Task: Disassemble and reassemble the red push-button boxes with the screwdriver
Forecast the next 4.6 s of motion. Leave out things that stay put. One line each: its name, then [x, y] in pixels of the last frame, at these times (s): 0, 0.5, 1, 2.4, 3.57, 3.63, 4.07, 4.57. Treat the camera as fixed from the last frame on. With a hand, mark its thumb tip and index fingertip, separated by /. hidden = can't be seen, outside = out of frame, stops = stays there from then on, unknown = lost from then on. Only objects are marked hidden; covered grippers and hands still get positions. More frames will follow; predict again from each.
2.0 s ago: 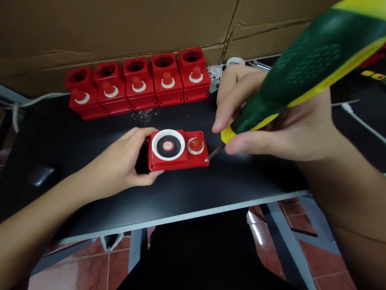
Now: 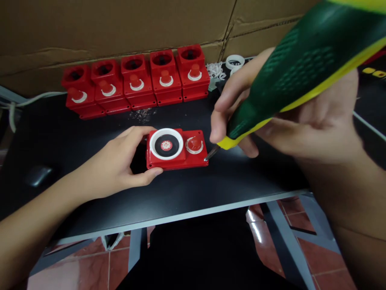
green and yellow screwdriver: [289, 72] hidden [274, 58] [227, 158] [215, 170] [217, 174] [211, 182] [363, 118]
small silver screw: [206, 160] [207, 159] [207, 156] [201, 162] hidden hidden hidden [315, 125]
left hand: [158, 170]/[158, 136] [159, 169]/[158, 137] [160, 170]/[158, 137] [158, 166]/[163, 140] stops

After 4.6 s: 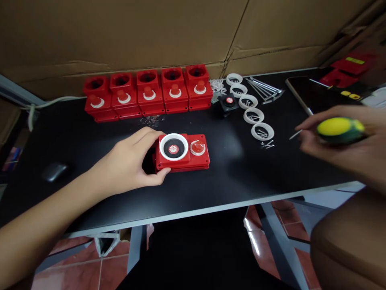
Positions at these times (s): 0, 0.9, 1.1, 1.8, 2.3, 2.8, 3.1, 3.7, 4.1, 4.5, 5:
green and yellow screwdriver: [341, 131] [296, 151] [318, 147] [201, 124] [207, 126] [217, 131] stops
red box lid: [186, 150] [184, 141] [186, 150] [198, 192] stops
red box base: [184, 168] [182, 154] stops
white threaded ring: [174, 147] [169, 137] [163, 154] [187, 191] [183, 188] stops
small silver screw: [296, 135] [276, 151] [277, 160] stops
clear round disc: [174, 148] [172, 149] [172, 149] [172, 149] [169, 148] [219, 67] [217, 85] [216, 91] hidden hidden hidden
left hand: [166, 165]/[167, 143] [161, 159]/[160, 131] [164, 176]/[156, 134] [183, 199]/[183, 179] [184, 203]/[172, 180] [181, 202]/[172, 182] [178, 198]/[174, 181] [175, 193]/[175, 182] [175, 192]/[175, 181] [174, 191]/[174, 182] [171, 190]/[172, 185]
right hand: [296, 145]/[298, 137] [279, 155]/[287, 147] [296, 157]/[301, 155] [219, 129]/[206, 125] [173, 156]/[169, 150] [213, 88]/[216, 86] [216, 91]/[222, 89] [213, 89]/[221, 102] [220, 81]/[222, 95] [178, 166]/[175, 152] [182, 149]/[185, 150]

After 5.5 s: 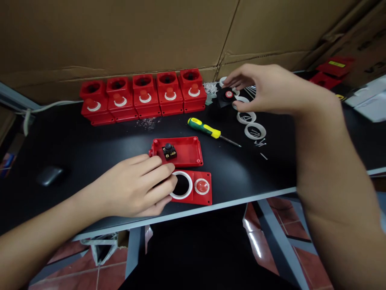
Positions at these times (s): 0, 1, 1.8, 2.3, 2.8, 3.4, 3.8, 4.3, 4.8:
red box lid: [192, 187] [194, 187] [184, 170] [181, 158] [186, 162] [187, 165] stops
red box base: [177, 152] [177, 152] [175, 141] [170, 129] stops
white threaded ring: [180, 185] [182, 186] [174, 172] [171, 156] [177, 161] stops
black button block with red label: [227, 97] [221, 105] [224, 103] stops
left hand: [169, 190]/[171, 182] [177, 200]/[175, 182] [173, 181]/[173, 162] [166, 168]/[168, 149] [176, 176]/[174, 155] [177, 176]/[175, 161] [178, 179]/[175, 157] [176, 178]/[176, 160] [175, 177]/[177, 156]
right hand: [235, 109]/[221, 90] [221, 96]/[213, 103] [196, 129]/[197, 137] [181, 158]/[188, 151] [169, 175]/[181, 152] [170, 179]/[185, 160] [171, 178]/[185, 160] [175, 178]/[191, 163] [167, 182]/[185, 156]

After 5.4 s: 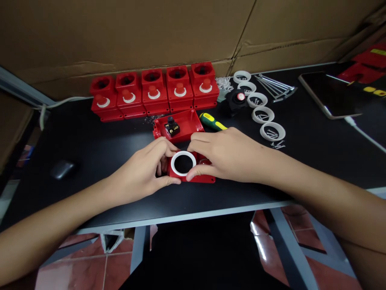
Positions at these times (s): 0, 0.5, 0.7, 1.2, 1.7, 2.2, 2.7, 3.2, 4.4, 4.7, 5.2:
left hand: [187, 179]/[172, 165] [188, 180]/[180, 160] [190, 180]/[177, 162] [189, 179]/[167, 163] [187, 177]/[178, 156] [187, 177]/[174, 158] [187, 177]/[175, 157] [187, 176]/[165, 167] [187, 178]/[174, 158] [187, 178]/[168, 163] [187, 178]/[175, 157]
right hand: [181, 178]/[196, 158] [176, 182]/[191, 156] [178, 179]/[194, 158] [191, 161]/[193, 159] [189, 170]/[189, 158] [183, 171]/[190, 157] [192, 167]/[193, 159] [186, 174]/[190, 159] [187, 172]/[191, 159] [193, 165]/[192, 160] [187, 172]/[190, 159]

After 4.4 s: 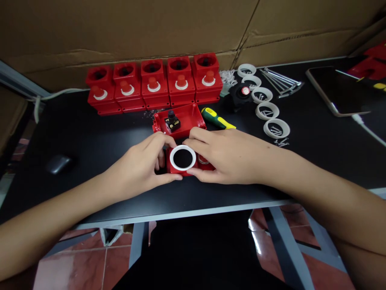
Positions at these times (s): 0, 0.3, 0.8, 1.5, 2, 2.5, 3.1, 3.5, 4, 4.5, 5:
left hand: [186, 175]/[174, 154] [187, 175]/[168, 159] [187, 174]/[174, 153] [185, 174]/[173, 153] [185, 174]/[172, 153] [184, 173]/[165, 162] [187, 174]/[167, 158] [186, 175]/[173, 153] [186, 176]/[165, 154] [188, 176]/[170, 154] [186, 172]/[170, 157]
right hand: [186, 169]/[191, 156] [193, 161]/[192, 157] [186, 168]/[190, 155] [184, 169]/[189, 155] [193, 158]/[190, 154] [185, 168]/[189, 155] [193, 158]/[187, 153] [185, 169]/[187, 154] [197, 153]/[187, 151] [184, 165]/[185, 147] [189, 157]/[186, 148]

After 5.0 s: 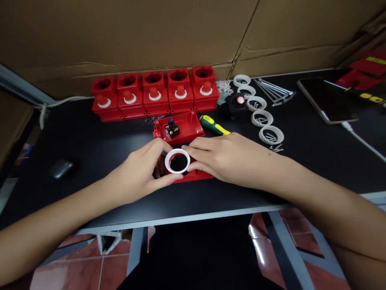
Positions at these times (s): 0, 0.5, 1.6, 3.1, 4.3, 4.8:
white threaded ring: [177, 161] [180, 164] [181, 172] [290, 167] [286, 149] [284, 153]
left hand: [185, 177]/[170, 162] [183, 180]/[176, 157] [180, 183]/[175, 162] [177, 178]/[189, 172] [174, 175]/[187, 171] [174, 175]/[187, 171]
right hand: [188, 163]/[186, 153] [179, 185]/[179, 146] [176, 188]/[179, 159] [277, 169]/[287, 155] [278, 153]/[279, 138] [277, 155]/[275, 141]

